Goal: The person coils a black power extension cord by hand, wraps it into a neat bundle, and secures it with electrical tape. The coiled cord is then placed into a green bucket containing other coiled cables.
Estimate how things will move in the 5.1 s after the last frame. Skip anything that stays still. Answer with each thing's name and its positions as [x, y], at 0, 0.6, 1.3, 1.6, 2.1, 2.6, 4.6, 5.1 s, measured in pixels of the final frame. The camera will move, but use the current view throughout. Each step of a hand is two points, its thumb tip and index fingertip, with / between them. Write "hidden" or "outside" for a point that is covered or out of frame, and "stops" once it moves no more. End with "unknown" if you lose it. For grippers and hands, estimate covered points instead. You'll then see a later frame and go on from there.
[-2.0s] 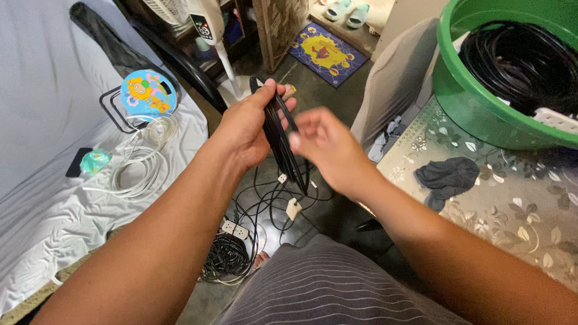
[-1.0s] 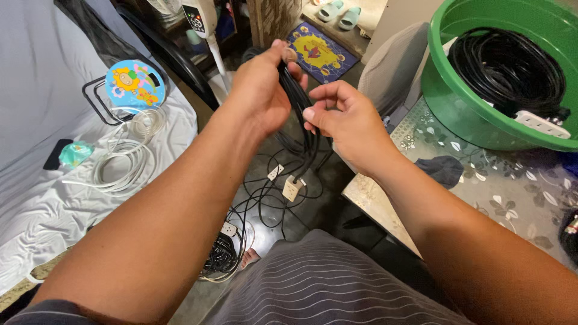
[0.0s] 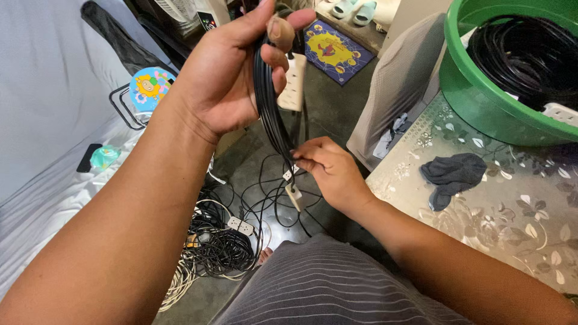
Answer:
black extension cord with white sockets: [275, 108] [271, 115] [261, 115] [259, 124] [267, 107] [275, 130] [224, 94] [242, 132]
left hand: [261, 0]/[306, 12] [255, 5]/[283, 13] [184, 49]/[188, 51] [190, 49]/[188, 49] [191, 33]/[190, 34] [208, 57]/[214, 57] unknown
right hand: [302, 164]/[299, 157] [312, 172]/[309, 133] [315, 116]/[307, 136] [304, 167]/[300, 163] [325, 149]/[322, 149] [326, 170]/[328, 167] [323, 179]/[316, 162] [332, 95]/[329, 86]

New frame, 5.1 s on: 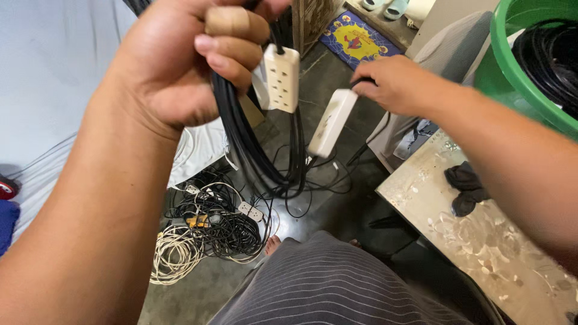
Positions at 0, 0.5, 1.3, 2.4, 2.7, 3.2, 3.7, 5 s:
black extension cord with white sockets: [262, 122] [305, 143] [294, 105] [290, 136] [288, 122] [300, 121] [275, 90] [273, 95]
left hand: outside/[256, 7] [309, 62]/[316, 78] [290, 40]/[288, 50] [291, 60]/[301, 73] [292, 44]/[307, 65] [285, 35]/[305, 48] outside [251, 5]/[273, 23]
right hand: [355, 92]/[352, 82] [366, 83]/[361, 74] [333, 154]/[313, 153] [301, 142]/[296, 141] [313, 161]/[305, 160] [309, 184]/[308, 171] [333, 213]/[333, 212] [319, 184]/[305, 185]

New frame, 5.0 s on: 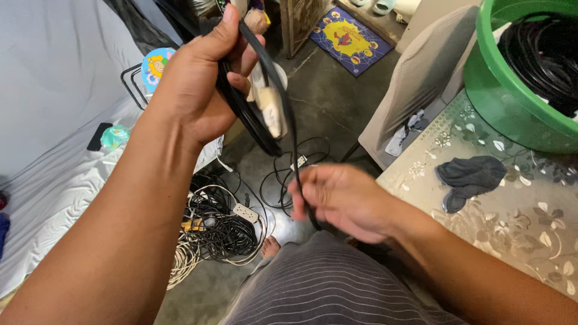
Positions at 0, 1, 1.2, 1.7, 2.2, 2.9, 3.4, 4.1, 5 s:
black extension cord with white sockets: [256, 99] [271, 121] [273, 125] [251, 104] [219, 91] [278, 155] [272, 109] [268, 123] [263, 116]
left hand: [227, 7]/[253, 25] [260, 35]/[274, 47] [245, 31]/[263, 45] [208, 3]/[186, 17] outside [293, 79]/[301, 93] [256, 29]/[270, 36] [242, 38]/[259, 59] [244, 26]/[257, 46]
right hand: [308, 189]/[294, 190] [292, 152]/[287, 143] [296, 170]/[290, 154] [324, 220]/[327, 219] [360, 160]/[358, 156] [340, 43]/[312, 35] [315, 156]/[297, 148] [304, 183]/[294, 180] [343, 143]/[336, 138]

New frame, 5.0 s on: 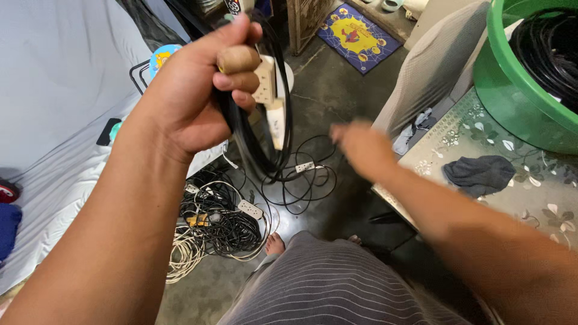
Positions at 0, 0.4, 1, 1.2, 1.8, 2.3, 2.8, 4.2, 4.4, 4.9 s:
black extension cord with white sockets: [262, 113] [272, 153] [254, 97] [248, 98] [282, 131] [288, 128] [288, 122] [455, 182] [501, 212] outside
left hand: [244, 20]/[256, 41] [290, 87]/[296, 103] [231, 17]/[242, 25] [225, 15]/[234, 22] [276, 68]/[275, 68] [290, 65]/[303, 70] [283, 54]/[294, 61] [430, 150]/[425, 149] [464, 176]/[456, 168] [542, 191]/[540, 190]
right hand: [342, 141]/[336, 136] [309, 67]/[284, 52] [319, 188]/[302, 198] [319, 180]/[309, 177] [321, 129]/[308, 114] [303, 135]/[308, 121] [304, 156]/[305, 149] [505, 220]/[505, 222] [542, 259]/[547, 261] outside

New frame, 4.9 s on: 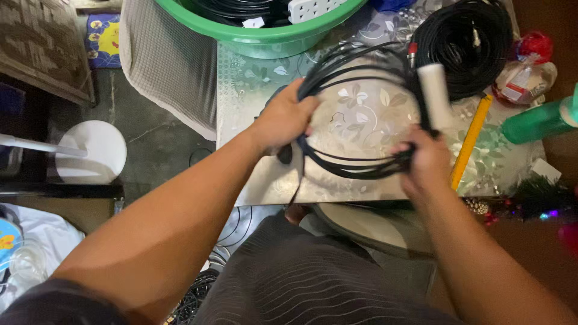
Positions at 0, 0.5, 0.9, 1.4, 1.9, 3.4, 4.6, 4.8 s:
black extension cord with white sockets: [366, 113] [304, 118] [287, 120] [271, 114] [286, 121] [290, 133] [280, 138] [281, 138]
left hand: [315, 101]/[317, 96] [264, 111]/[265, 109] [252, 114]/[251, 115] [248, 110]/[248, 112] [266, 176]/[270, 171] [246, 153]/[241, 149] [327, 212]/[320, 202] [323, 209]/[318, 203]
right hand: [409, 129]/[414, 127] [341, 127]/[343, 126] [266, 193]/[277, 186] [260, 163]/[263, 161] [272, 160]/[276, 157] [365, 189]/[351, 180] [349, 136]/[346, 130] [348, 138]/[345, 132]

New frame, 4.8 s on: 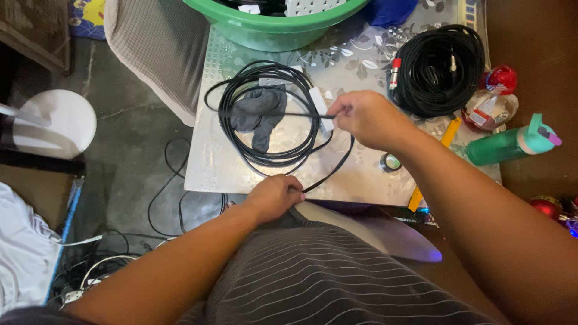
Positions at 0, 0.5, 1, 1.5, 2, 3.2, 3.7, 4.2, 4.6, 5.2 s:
black extension cord with white sockets: [269, 116] [272, 119] [277, 118] [277, 108] [273, 115] [9, 166] outside outside outside outside
left hand: [301, 194]/[297, 188] [245, 135]/[251, 138] [246, 131]/[251, 141] [249, 121]/[220, 119] [239, 109]/[240, 114] outside outside unknown
right hand: [334, 123]/[332, 117] [337, 159]/[332, 152] [365, 153]/[364, 146] [360, 166]/[355, 159] [363, 161]/[360, 156] [232, 238]/[227, 235] [152, 282]/[154, 273] [148, 180]/[142, 178] [114, 144]/[114, 141] [139, 208]/[138, 200]

